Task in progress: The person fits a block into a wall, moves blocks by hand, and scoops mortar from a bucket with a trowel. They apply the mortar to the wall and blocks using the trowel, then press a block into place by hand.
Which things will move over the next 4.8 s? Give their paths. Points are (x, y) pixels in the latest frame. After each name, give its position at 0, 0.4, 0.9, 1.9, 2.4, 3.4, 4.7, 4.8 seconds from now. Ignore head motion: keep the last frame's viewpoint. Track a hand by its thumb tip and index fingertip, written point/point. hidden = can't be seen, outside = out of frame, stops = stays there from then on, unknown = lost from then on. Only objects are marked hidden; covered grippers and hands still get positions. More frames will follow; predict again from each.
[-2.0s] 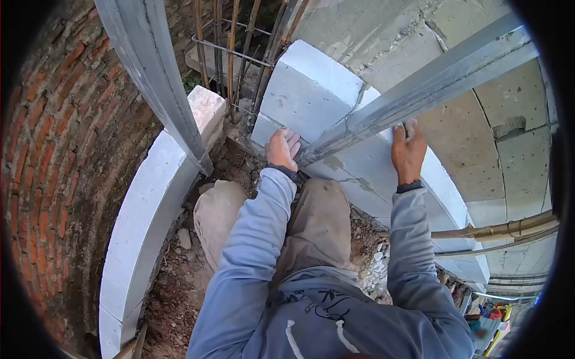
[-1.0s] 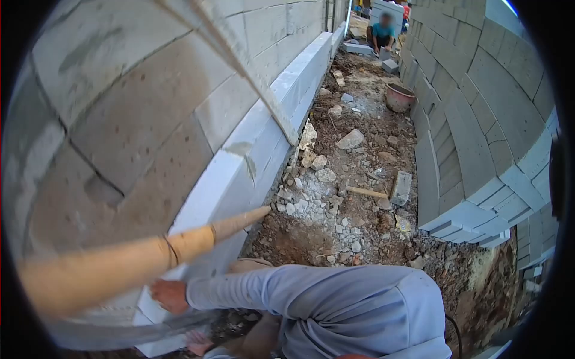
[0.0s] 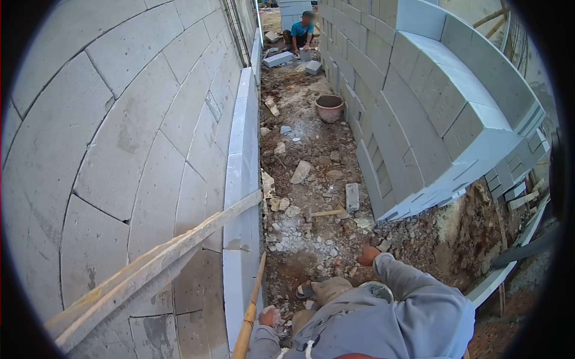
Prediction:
left hand: (272, 308)/(273, 306) (279, 296)/(281, 294) (280, 222)/(282, 222) (296, 218)/(298, 221) (296, 218)/(298, 219) (290, 213)/(291, 214) (218, 91)/(215, 94) (216, 89)/(215, 92)
right hand: (360, 259)/(364, 257) (419, 182)/(420, 176) (461, 99)/(468, 94) (462, 99)/(466, 92) (462, 98)/(465, 91) (462, 96)/(465, 89) (369, 153)/(374, 158) (354, 139)/(359, 146)

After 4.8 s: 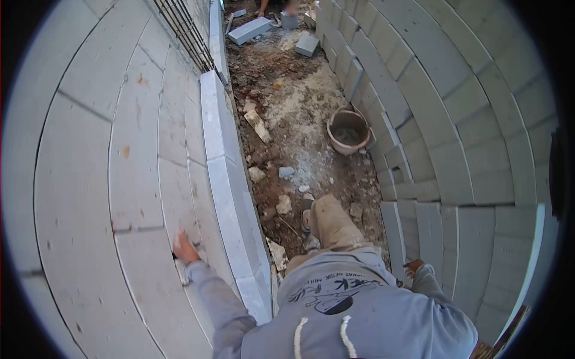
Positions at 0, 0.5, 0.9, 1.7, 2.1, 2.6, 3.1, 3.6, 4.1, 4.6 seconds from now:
left hand: (179, 232)/(179, 229) (179, 235)/(180, 241) (218, 80)/(216, 87) (246, 33)/(245, 37) (259, 28)/(256, 33) (261, 25)/(259, 31) (262, 11)/(261, 17) (253, 10)/(252, 18) (252, 29)/(253, 32) (245, 61)/(247, 65)
right hand: (402, 262)/(404, 267) (316, 45)/(319, 47) (318, 53)/(323, 57) (307, 34)/(311, 35) (305, 34)/(309, 33) (302, 29)/(305, 27) (293, 30)/(296, 34) (295, 7)/(296, 10) (301, 2)/(304, 5) (310, 10)/(314, 12)

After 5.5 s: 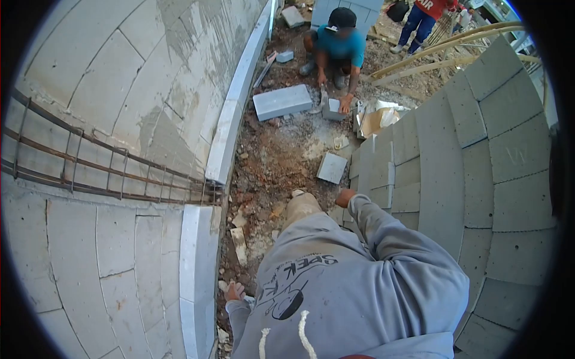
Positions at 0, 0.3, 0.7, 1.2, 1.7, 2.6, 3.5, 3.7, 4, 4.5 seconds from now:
left hand: (231, 282)/(234, 280) (235, 289)/(238, 287) (243, 279)/(246, 279) (244, 258)/(247, 259) (249, 256)/(251, 257) (245, 250)/(247, 252) (248, 250)/(249, 253) (251, 253)/(253, 256) (249, 249)/(250, 253) (244, 242)/(248, 245)
right hand: (337, 202)/(343, 201) (327, 188)/(331, 189) (317, 165)/(321, 165) (337, 144)/(340, 139) (315, 136)/(319, 135) (324, 144)/(326, 145) (326, 147)/(328, 146) (313, 124)/(316, 121) (286, 101)/(293, 94) (307, 137)/(306, 137)

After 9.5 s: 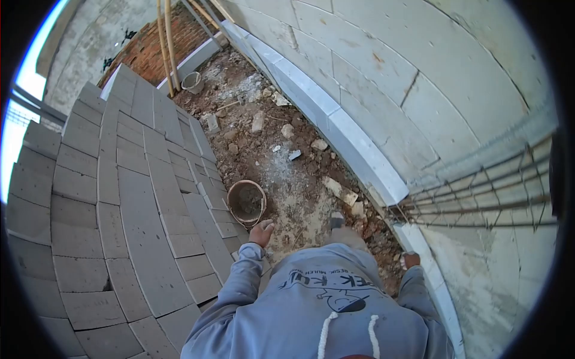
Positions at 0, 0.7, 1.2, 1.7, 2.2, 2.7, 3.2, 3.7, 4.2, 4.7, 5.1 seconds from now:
left hand: (272, 225)/(270, 221) (238, 188)/(239, 188) (210, 111)/(210, 113) (194, 93)/(196, 97) (176, 62)/(177, 65) (183, 64)/(184, 66) (177, 55)/(179, 57) (184, 43)/(186, 45) (202, 28)/(203, 31) (217, 23)/(219, 26) (220, 21)/(218, 25)
right hand: (405, 255)/(405, 257) (340, 54)/(349, 45) outside outside outside outside (220, 8)/(223, 5) (207, 32)/(212, 32) (220, 28)/(223, 27) (228, 24)/(230, 23) (225, 24)/(227, 23)

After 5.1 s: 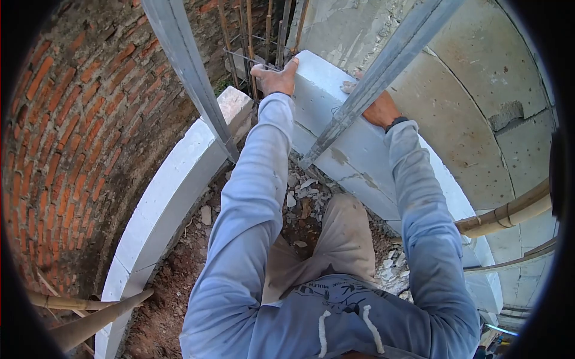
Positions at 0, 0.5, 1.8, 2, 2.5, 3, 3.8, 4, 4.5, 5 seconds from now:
long white aerated concrete block: (367, 139) (368, 141) (368, 143) (359, 139) (366, 144) (366, 142) (368, 143) (370, 145) (379, 154) (371, 149)
left hand: (300, 60)/(258, 72) (293, 62)/(266, 73) (293, 62)/(283, 70) (292, 63)/(276, 72) stops
right hand: (351, 96)/(351, 89) (352, 98)/(346, 89) (359, 105)/(357, 98) (351, 100)/(350, 95) (354, 100)/(348, 93) (350, 101)/(347, 91) (361, 105)/(353, 94) (399, 121)/(395, 103) (381, 155)/(393, 133) (385, 155)/(400, 133)

